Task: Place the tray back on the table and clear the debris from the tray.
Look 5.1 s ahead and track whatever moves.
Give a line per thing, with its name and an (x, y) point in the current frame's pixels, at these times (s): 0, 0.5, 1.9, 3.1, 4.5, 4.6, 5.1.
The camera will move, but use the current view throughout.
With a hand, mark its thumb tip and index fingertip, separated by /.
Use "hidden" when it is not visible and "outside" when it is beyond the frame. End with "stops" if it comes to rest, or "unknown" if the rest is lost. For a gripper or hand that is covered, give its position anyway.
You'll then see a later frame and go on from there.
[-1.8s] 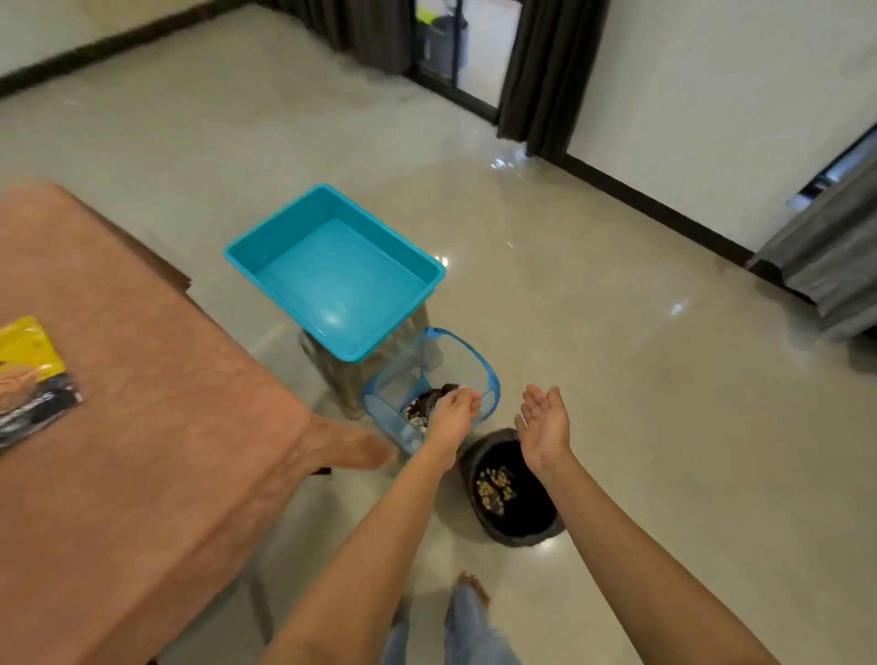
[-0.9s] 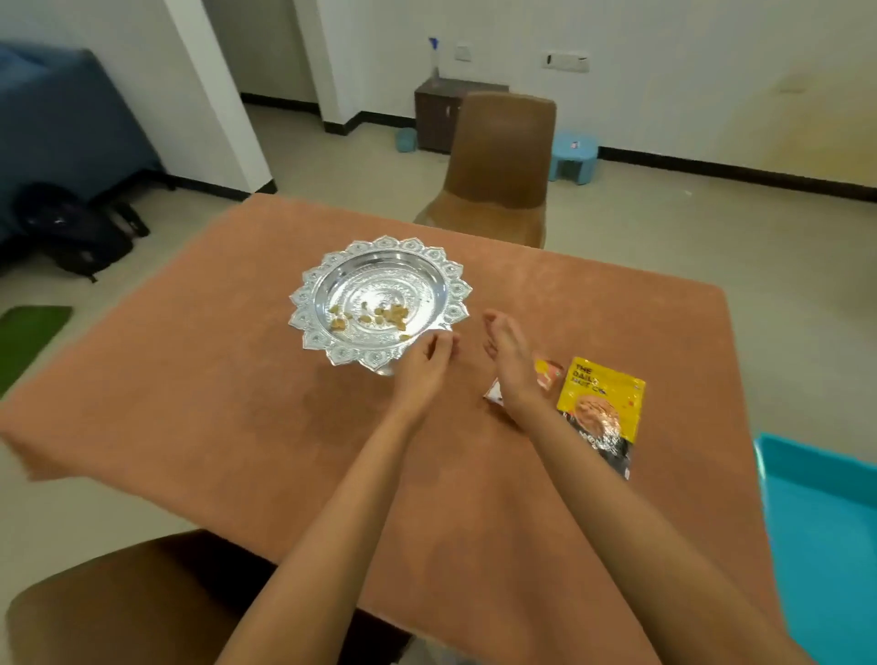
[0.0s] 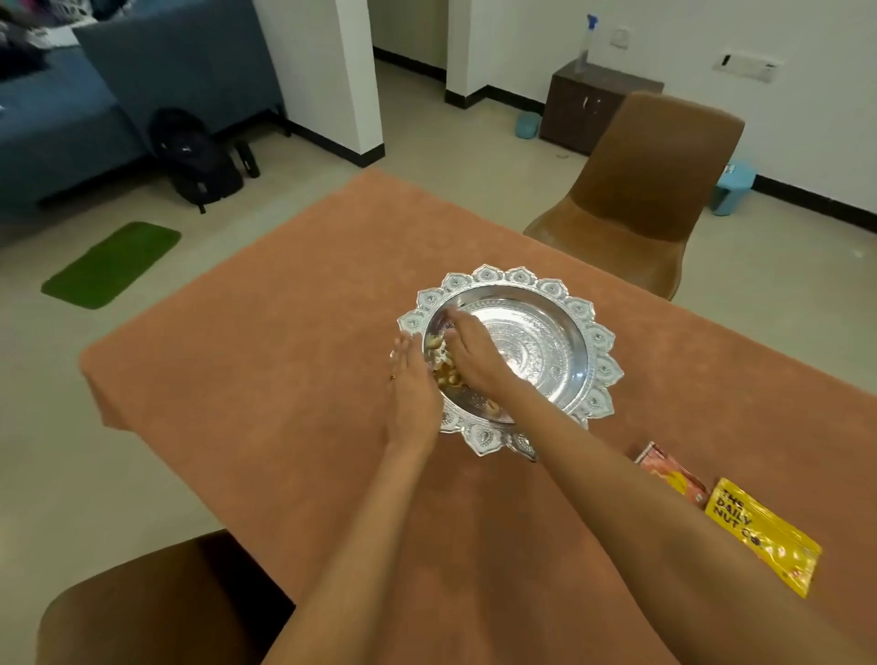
handful of nut shell debris: (443, 363) (431, 375) (489, 356) (425, 341) hidden hidden (466, 361)
left hand: (418, 367)/(413, 335) (397, 367)/(396, 331) (473, 329)/(495, 335) (417, 316)/(424, 317) (426, 324)/(436, 335) (428, 326)/(434, 340) (467, 344)/(467, 341)
right hand: (450, 328)/(445, 316) (422, 381)/(437, 379) (498, 328)/(491, 331) (534, 379)/(531, 362) (471, 353)/(482, 383) (502, 329)/(504, 352) (483, 306)/(459, 330)

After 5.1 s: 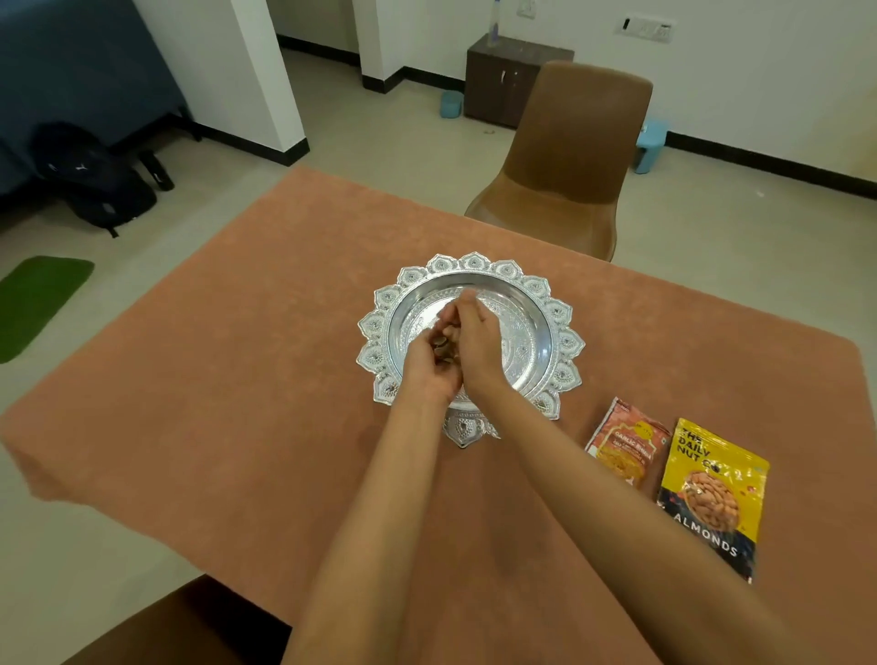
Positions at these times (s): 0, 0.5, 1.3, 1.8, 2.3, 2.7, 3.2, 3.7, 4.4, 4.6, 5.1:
handful of nut shell debris: (445, 348) (439, 343) (382, 346) (395, 346) (391, 346) (390, 343) (391, 347) (392, 348) hidden hidden hidden
left hand: (445, 332)/(446, 329) (437, 324)/(438, 322) (368, 318)/(375, 326) (386, 319)/(392, 328) (380, 321)/(389, 329) (382, 319)/(390, 327) (380, 324)/(391, 332) (380, 325)/(392, 334) (461, 399)/(456, 411) (469, 414)/(458, 415) (473, 418)/(472, 419)
right hand: (458, 291)/(438, 320) (463, 277)/(441, 290) (491, 363)/(479, 353) (493, 362)/(482, 354) (466, 392)/(455, 390) (466, 396)/(440, 391) (470, 421)/(455, 408) (470, 414)/(462, 408) (527, 366)/(528, 360) (534, 373)/(537, 367) (558, 394)/(561, 388)

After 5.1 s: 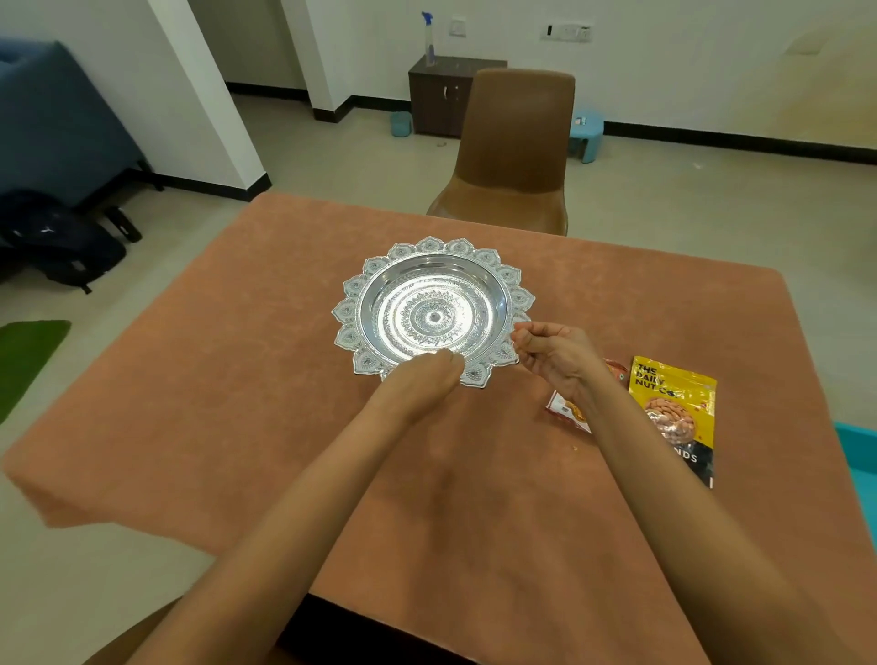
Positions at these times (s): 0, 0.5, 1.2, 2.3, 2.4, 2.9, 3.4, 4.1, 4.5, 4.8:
handful of nut shell debris: hidden hidden hidden hidden hidden hidden (413, 401) (401, 313) (382, 325) (382, 329)
left hand: (445, 372)/(443, 373) (428, 357)/(422, 365) (434, 382)/(431, 381) (443, 368)/(439, 374) (437, 354)/(434, 363) (406, 338)/(400, 351) (419, 381)/(418, 379) (414, 302)/(405, 289) (384, 305)/(381, 306) (379, 309)/(378, 310)
right hand: (513, 337)/(515, 330) (505, 343)/(506, 337) (485, 369)/(486, 364) (481, 368)/(484, 362) (482, 370)/(485, 364) (468, 376)/(468, 371) (410, 376)/(402, 371) (412, 300)/(390, 300) (442, 381)/(448, 365) (442, 385)/(446, 370)

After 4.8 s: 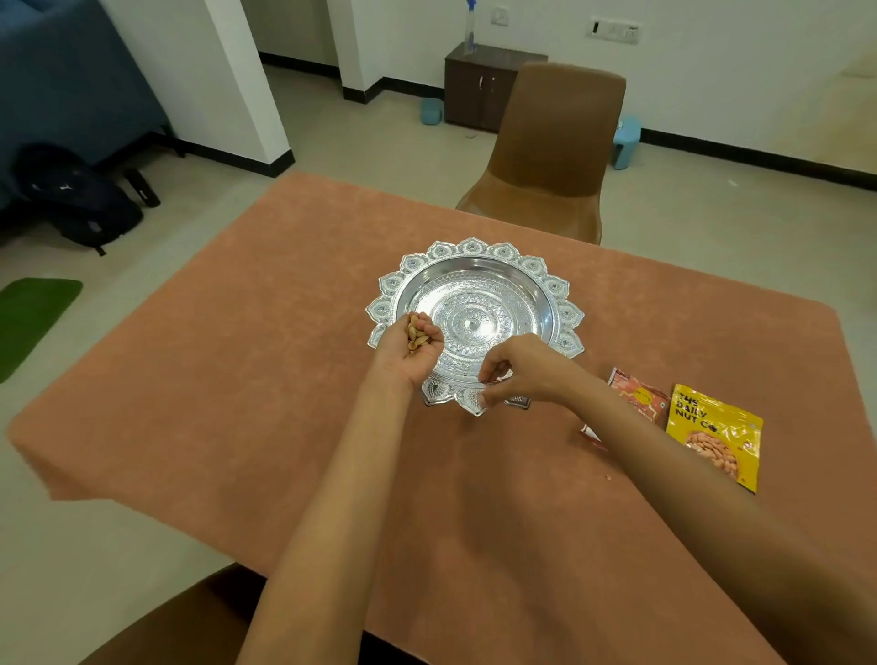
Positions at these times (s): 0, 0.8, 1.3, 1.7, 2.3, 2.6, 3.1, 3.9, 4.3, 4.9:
handful of nut shell debris: (417, 336) (416, 341) (414, 339) (417, 342) (544, 383) (748, 544) outside outside outside outside
left hand: (415, 315)/(416, 316) (413, 316)/(416, 320) (415, 315)/(416, 320) (416, 318)/(419, 323) (567, 364)/(577, 376) (796, 530)/(824, 562) outside outside outside outside
right hand: (478, 403)/(483, 386) (487, 357)/(477, 361) (481, 385)/(472, 380) (488, 375)/(478, 380) (603, 392)/(606, 389) (856, 598)/(867, 600) outside outside outside outside

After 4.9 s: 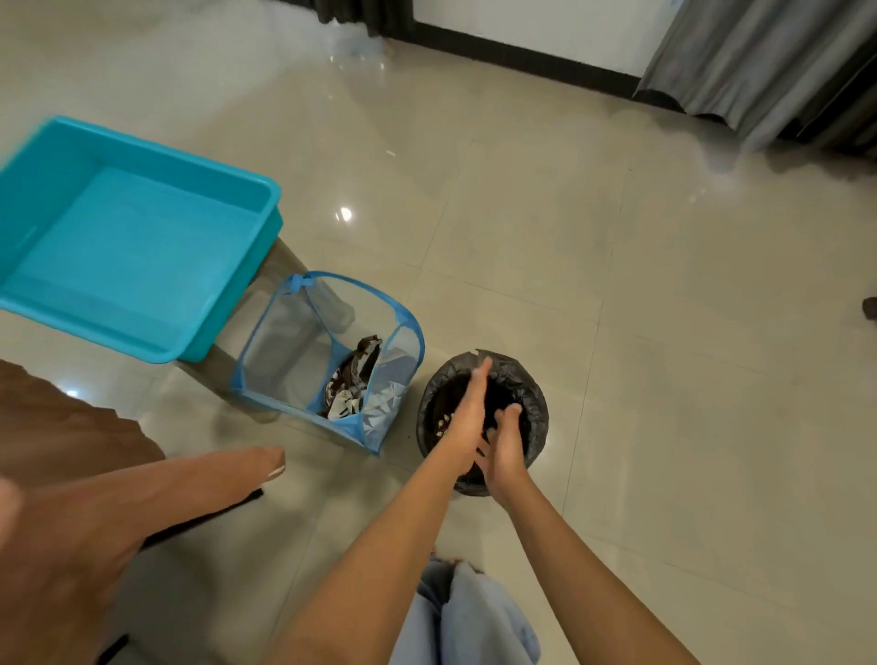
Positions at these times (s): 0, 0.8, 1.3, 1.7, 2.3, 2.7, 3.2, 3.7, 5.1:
left hand: (478, 369)/(485, 378) (87, 427)/(225, 431) unknown
right hand: (501, 387)/(495, 384) (211, 440)/(263, 376) outside outside outside unknown

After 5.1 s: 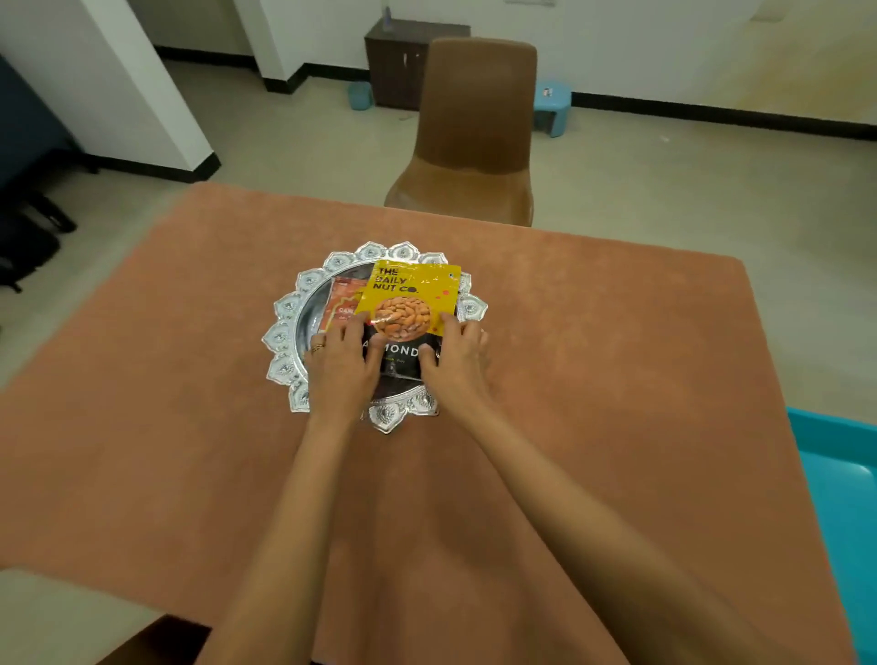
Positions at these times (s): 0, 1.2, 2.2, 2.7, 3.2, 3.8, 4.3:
tiny pale crumb: hidden (527, 469) outside hidden hidden hidden hidden
left hand: (378, 334)/(365, 320) (493, 502)/(492, 488) outside outside outside (557, 566)/(553, 516) (418, 500)/(396, 460)
right hand: (429, 347)/(446, 318) (527, 467)/(530, 470) outside outside outside (592, 608)/(595, 551) (698, 545)/(718, 515)

